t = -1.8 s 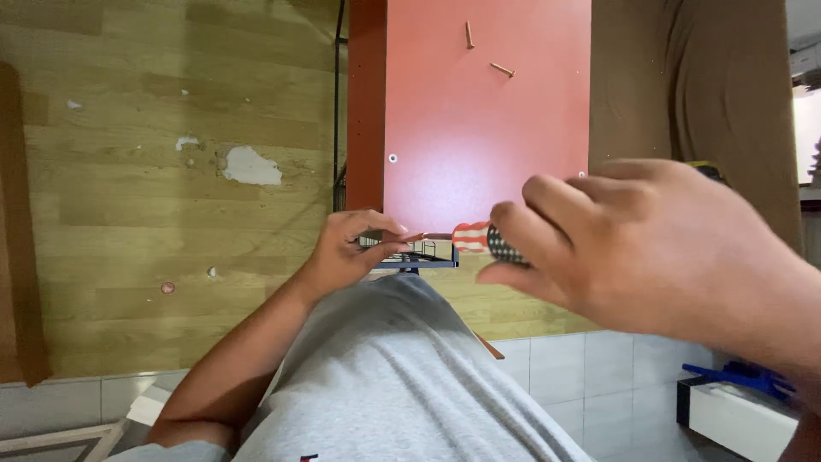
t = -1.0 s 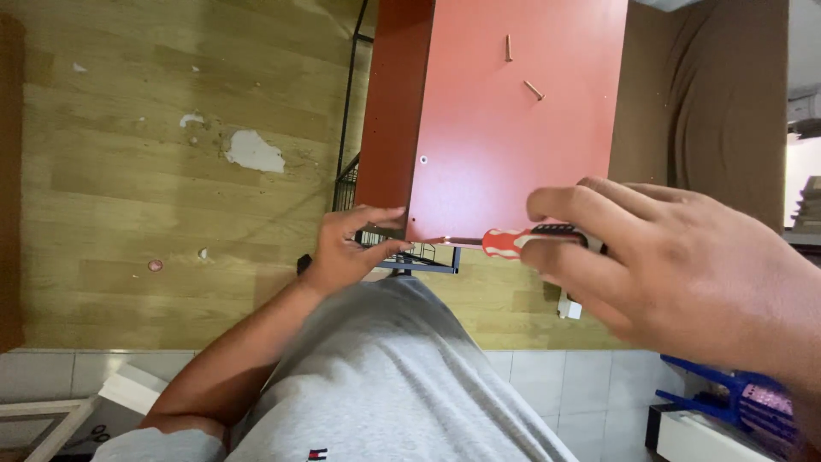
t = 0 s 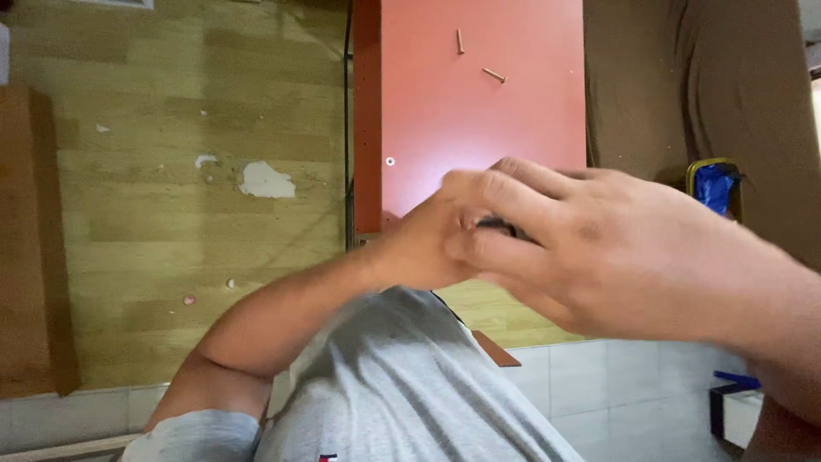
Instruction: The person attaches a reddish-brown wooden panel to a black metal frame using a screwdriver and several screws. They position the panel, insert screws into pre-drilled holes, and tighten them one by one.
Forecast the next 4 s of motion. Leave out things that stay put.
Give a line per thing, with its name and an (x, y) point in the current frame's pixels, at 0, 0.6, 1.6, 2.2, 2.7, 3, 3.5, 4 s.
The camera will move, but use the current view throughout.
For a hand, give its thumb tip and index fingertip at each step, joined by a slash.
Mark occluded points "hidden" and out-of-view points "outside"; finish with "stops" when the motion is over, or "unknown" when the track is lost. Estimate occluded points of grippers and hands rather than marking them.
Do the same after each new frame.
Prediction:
screwdriver with stars-and-stripes handle: (488, 226) (527, 243) (515, 224) (487, 227) (461, 231) (455, 229) (459, 232) (438, 216)
long brass screw: hidden hidden hidden (423, 231) (407, 229) stops
left hand: (512, 268)/(522, 227) (505, 253)/(513, 212) (513, 237)/(493, 175) (405, 235)/(406, 222) (405, 240)/(406, 224) stops
right hand: (515, 271)/(486, 238) (536, 293)/(504, 266) (542, 250)/(544, 186) (542, 231)/(534, 199) (510, 277)/(511, 221) (503, 282)/(485, 237) (492, 259)/(531, 230) (463, 253)/(451, 216)

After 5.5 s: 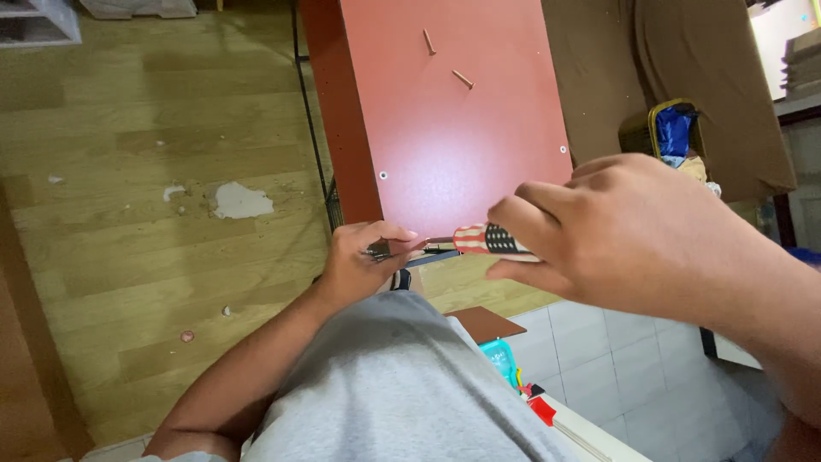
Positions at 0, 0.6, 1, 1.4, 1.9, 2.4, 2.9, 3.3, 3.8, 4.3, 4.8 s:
screwdriver with stars-and-stripes handle: (477, 239) (475, 232) (472, 219) (467, 219) (476, 225) (471, 227) (468, 231) (465, 229) (471, 226) (471, 260) (507, 238)
right hand: (523, 274)/(537, 219) (505, 265)/(529, 220) (491, 233)/(477, 251) (491, 175)/(471, 192) (483, 258)/(455, 241) (509, 228)/(472, 240) (494, 203)/(472, 215) (494, 184)/(471, 193) (474, 219)/(456, 232) (464, 250)/(450, 257) (579, 219)/(561, 232)

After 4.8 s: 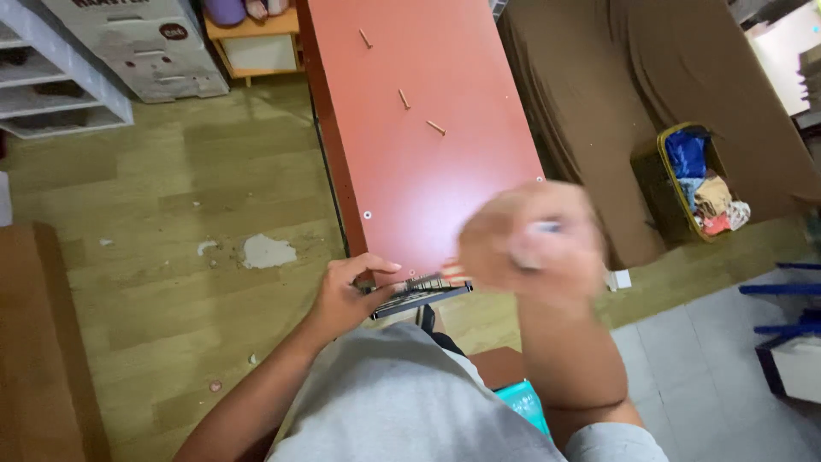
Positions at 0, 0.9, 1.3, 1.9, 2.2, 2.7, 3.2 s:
screwdriver with stars-and-stripes handle: (467, 266) (576, 290) (564, 290) (597, 218) (592, 225) (599, 221) (600, 212)
long brass screw: (436, 127) (470, 134) (512, 172) (579, 232) (574, 240) (574, 236) (570, 228)
left hand: (395, 287)/(393, 268) (439, 141)/(437, 131) (445, 133)/(438, 129) (528, 248)/(525, 244) (528, 252)/(525, 247) (529, 254)/(525, 252) (518, 247)/(518, 241)
right hand: (529, 245)/(518, 258) (587, 268)/(580, 273) (562, 271)/(562, 283) (639, 215)/(617, 195) (632, 226)/(614, 203) (640, 230)/(626, 202) (642, 221)/(630, 192)

